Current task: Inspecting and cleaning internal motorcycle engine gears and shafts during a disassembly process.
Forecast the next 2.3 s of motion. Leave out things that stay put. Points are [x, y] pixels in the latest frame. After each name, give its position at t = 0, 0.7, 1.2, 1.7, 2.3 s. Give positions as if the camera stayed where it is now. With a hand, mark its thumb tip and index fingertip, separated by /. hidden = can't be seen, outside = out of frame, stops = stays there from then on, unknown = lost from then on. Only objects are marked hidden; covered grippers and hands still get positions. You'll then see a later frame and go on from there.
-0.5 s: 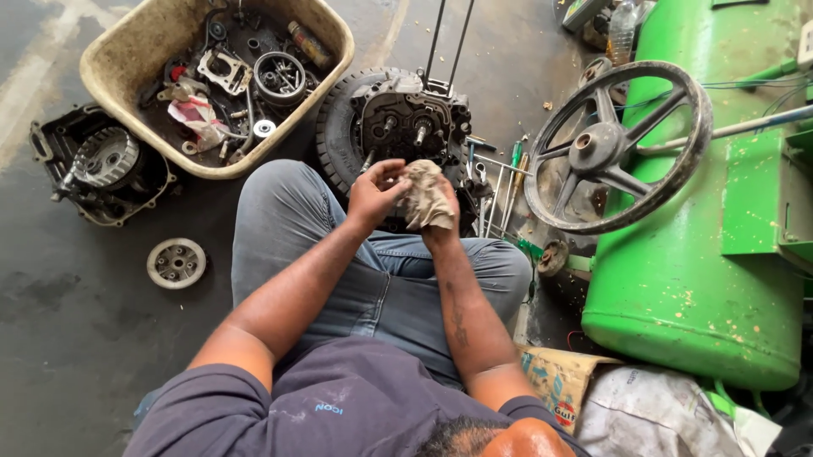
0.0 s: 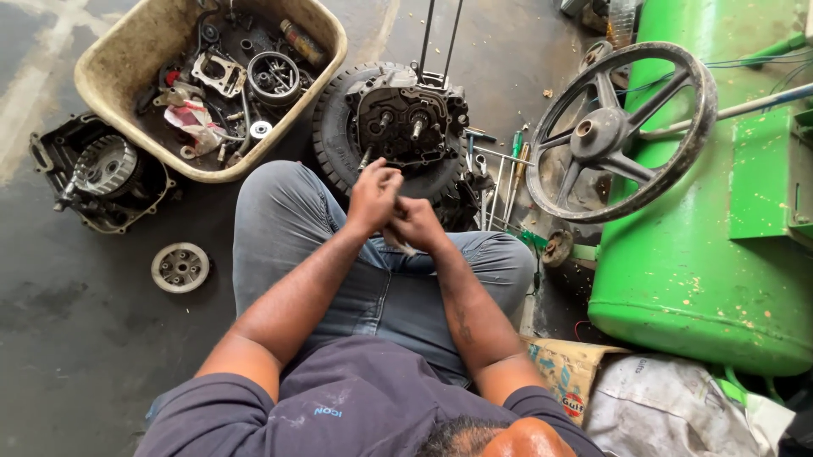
dirty beige rag: [399, 236] [414, 194] [447, 183] [425, 189] [437, 201]
left hand: [403, 179]/[400, 165] [393, 164]/[437, 186] [423, 194]/[446, 205] [413, 180]/[409, 156] [412, 177]/[408, 169]
right hand: [388, 215]/[387, 202] [405, 189]/[423, 184] [470, 163]/[452, 163] [439, 176]/[419, 170] [449, 188]/[433, 182]

